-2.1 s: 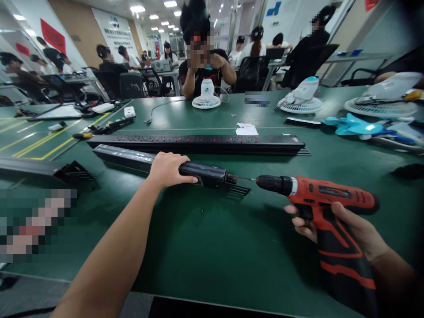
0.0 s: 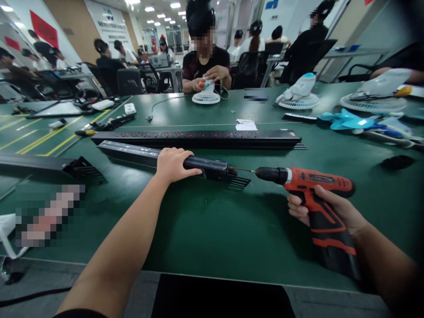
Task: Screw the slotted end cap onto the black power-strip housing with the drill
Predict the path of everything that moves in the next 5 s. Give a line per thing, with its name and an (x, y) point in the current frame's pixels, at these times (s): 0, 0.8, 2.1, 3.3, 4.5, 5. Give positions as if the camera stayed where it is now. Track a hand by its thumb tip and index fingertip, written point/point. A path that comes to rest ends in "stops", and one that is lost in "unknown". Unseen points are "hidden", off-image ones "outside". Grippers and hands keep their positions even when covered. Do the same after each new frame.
left hand: (202, 170)/(193, 158) (201, 171)/(190, 160) (200, 171)/(189, 160) (202, 171)/(191, 161) (193, 157)/(191, 163) (193, 157)/(191, 162)

